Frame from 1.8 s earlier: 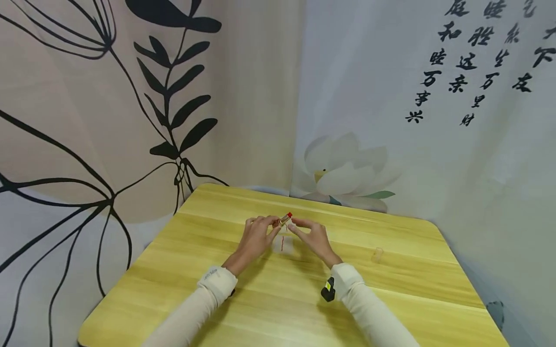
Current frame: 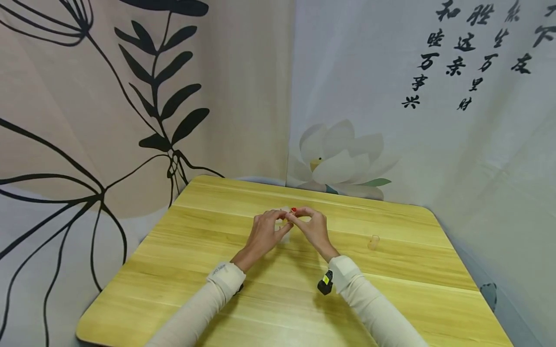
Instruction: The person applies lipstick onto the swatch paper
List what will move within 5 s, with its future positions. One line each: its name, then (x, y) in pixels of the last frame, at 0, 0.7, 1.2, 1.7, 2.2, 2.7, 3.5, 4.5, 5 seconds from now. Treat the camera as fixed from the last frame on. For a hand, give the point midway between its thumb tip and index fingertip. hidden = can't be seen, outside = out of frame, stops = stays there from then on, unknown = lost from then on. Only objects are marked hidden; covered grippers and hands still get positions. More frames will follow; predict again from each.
red lipstick in a gold tube: (290, 214) (289, 217) (288, 218) (287, 218) (288, 221) (290, 222) (291, 223) stops
left hand: (286, 220) (287, 222) (286, 222) (285, 223) (283, 221) (284, 223) (287, 227) stops
right hand: (285, 215) (284, 218) (283, 219) (282, 218) (283, 220) (284, 221) (286, 223) (287, 226) (340, 219)

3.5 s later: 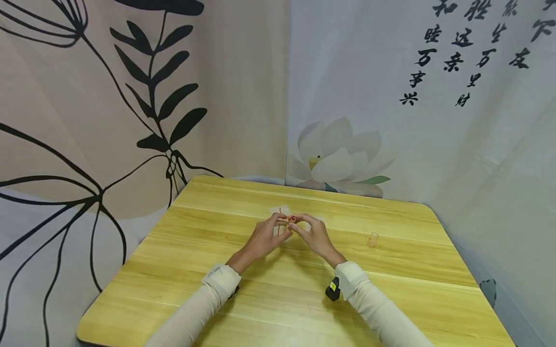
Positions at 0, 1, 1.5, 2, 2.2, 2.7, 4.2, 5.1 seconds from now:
clear lipstick cap: (373, 239) (373, 239) (373, 239) (373, 239) (370, 239) (361, 225) (308, 219) (308, 219)
right hand: (285, 222) (286, 225) (339, 218) (367, 237) (364, 240) (353, 222) (303, 218) (304, 219)

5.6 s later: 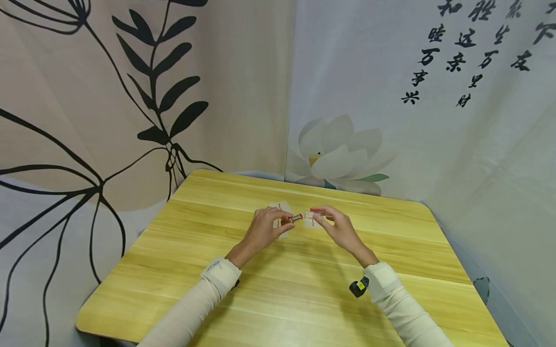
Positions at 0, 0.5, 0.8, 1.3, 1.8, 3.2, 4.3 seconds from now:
red lipstick in a gold tube: (294, 219) (293, 218) (293, 219) (296, 220) (295, 219) (293, 221) (243, 205)
clear lipstick cap: (311, 214) (314, 210) (314, 207) (310, 209) (304, 213) (299, 217) (244, 200)
left hand: (289, 223) (288, 222) (289, 223) (291, 225) (292, 223) (290, 220) (240, 208)
right hand: (307, 213) (310, 207) (310, 205) (308, 207) (303, 214) (295, 217) (316, 228)

